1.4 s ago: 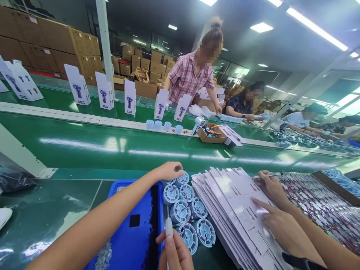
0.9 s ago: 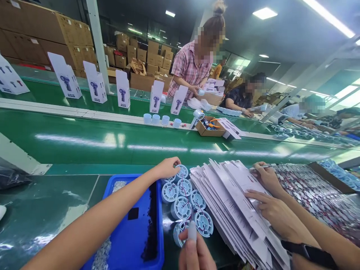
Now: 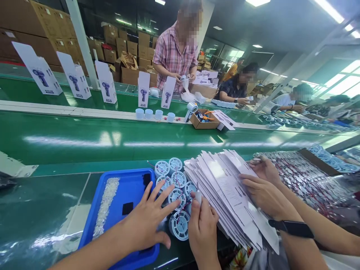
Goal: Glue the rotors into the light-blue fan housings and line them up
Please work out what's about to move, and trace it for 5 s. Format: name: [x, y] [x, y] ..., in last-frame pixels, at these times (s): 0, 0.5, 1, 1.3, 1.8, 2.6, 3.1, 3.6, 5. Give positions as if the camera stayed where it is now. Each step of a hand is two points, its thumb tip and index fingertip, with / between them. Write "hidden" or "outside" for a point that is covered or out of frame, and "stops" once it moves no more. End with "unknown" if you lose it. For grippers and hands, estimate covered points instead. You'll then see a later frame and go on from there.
white pen-shaped tool: [198, 197] [198, 203] [198, 205] [196, 205] [201, 203] [196, 182] [207, 189] hidden [118, 203]
light-blue fan housing: hidden [14, 153] [14, 153] [14, 153] [14, 153] [14, 153] [14, 153] hidden outside
left hand: [168, 249]/[181, 202] [172, 257]/[179, 210] [171, 259]/[177, 211] [177, 264]/[176, 212] [177, 250]/[179, 204] [174, 176]/[177, 167] [174, 174]/[174, 163] [67, 151]/[55, 141] [29, 192]/[17, 185]
right hand: [193, 202]/[190, 195] [195, 207]/[190, 203] [196, 210]/[189, 208] [193, 210]/[186, 207] [198, 207]/[191, 200] [193, 187]/[186, 182] [204, 193]/[195, 193] unknown

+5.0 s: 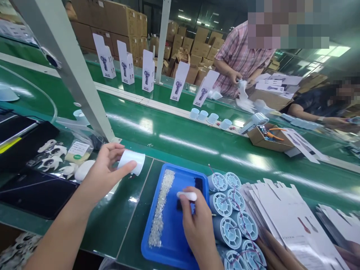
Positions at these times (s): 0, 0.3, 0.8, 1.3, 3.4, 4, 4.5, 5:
white pen-shaped tool: [187, 196] [213, 218] [208, 211] [195, 204] hidden outside [266, 260] [203, 223]
light-blue fan housing: [132, 162] [130, 164] [132, 168] [139, 174] hidden [267, 175] [247, 185] [247, 185]
light-blue fan housing: hidden hidden hidden hidden [151, 131] [151, 131] [151, 131] [131, 135]
left hand: [134, 159]/[124, 150] [131, 158]/[126, 158] [134, 162]/[128, 161] [138, 164]/[140, 163] unknown
right hand: [187, 198]/[184, 199] [211, 217]/[210, 208] [207, 211]/[204, 206] [194, 206]/[192, 202] outside outside outside [296, 261]/[266, 241]

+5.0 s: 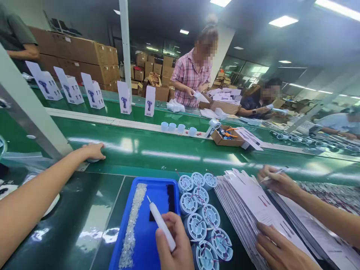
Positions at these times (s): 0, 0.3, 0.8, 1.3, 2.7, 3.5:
white pen-shaped tool: [161, 224] [159, 212] [154, 210] [158, 212] [173, 221] [160, 241]
light-blue fan housing: [93, 158] [109, 147] [86, 183] [82, 189] [88, 190] [122, 209]
left hand: [114, 148]/[107, 150] [117, 152]/[116, 140] [102, 186]/[97, 175] [97, 185]/[88, 177] [83, 178]/[88, 184] [122, 201]/[121, 206]
right hand: [223, 230]/[211, 223] [156, 212]/[156, 209] [154, 210]/[154, 208] [157, 212]/[156, 208] [171, 220]/[171, 216] [159, 239]/[164, 235]

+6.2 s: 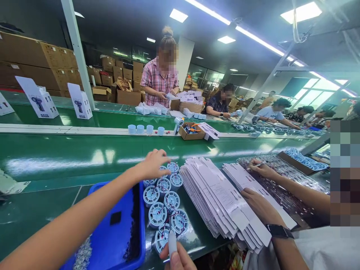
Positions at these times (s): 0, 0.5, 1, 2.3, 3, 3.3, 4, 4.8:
white pen-shaped tool: hidden hidden [112, 224] hidden hidden [117, 201] [112, 199] [121, 192]
light-blue fan housing: hidden hidden hidden outside [7, 177] [44, 166] outside outside
left hand: [167, 172]/[168, 165] [90, 166]/[90, 171] [88, 167]/[87, 175] [82, 166]/[84, 172] [44, 179]/[42, 175] [53, 167]/[48, 166] outside outside

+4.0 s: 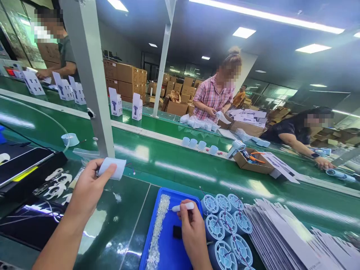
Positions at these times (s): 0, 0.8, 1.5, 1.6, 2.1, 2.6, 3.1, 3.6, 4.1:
white pen-shaped tool: [183, 207] [192, 205] [204, 217] [204, 217] [196, 216] [195, 226] [200, 229] [194, 214] [189, 216]
light-blue fan housing: [112, 169] [123, 172] [126, 178] [126, 178] [130, 179] [152, 190] [162, 194] [144, 186] [143, 188]
left hand: [115, 163]/[111, 162] [122, 163]/[120, 167] [130, 167]/[127, 169] [130, 169]/[126, 170] [133, 170]/[131, 171] [155, 181]/[154, 185] [162, 187]/[159, 189] [144, 177]/[141, 177] [143, 177]/[142, 180]
right hand: [184, 204]/[180, 207] [189, 204]/[188, 210] [203, 214]/[200, 215] [202, 214]/[200, 216] [195, 215]/[193, 217] [197, 227]/[200, 223] [206, 231]/[206, 227] [196, 209]/[191, 215] [187, 213]/[185, 217]

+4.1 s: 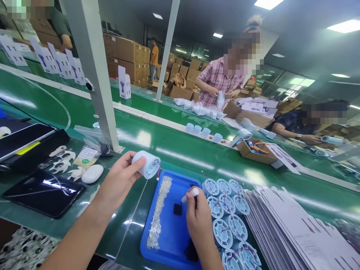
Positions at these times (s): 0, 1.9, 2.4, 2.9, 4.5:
white pen-shaped tool: [190, 195] hidden hidden [198, 226] [192, 207]
light-blue fan housing: [146, 165] hidden hidden [258, 218] [259, 237]
light-blue fan housing: hidden [135, 133] [135, 133] [135, 133] [137, 142]
right hand: [189, 192]/[185, 196] outside outside outside [191, 202]/[189, 199]

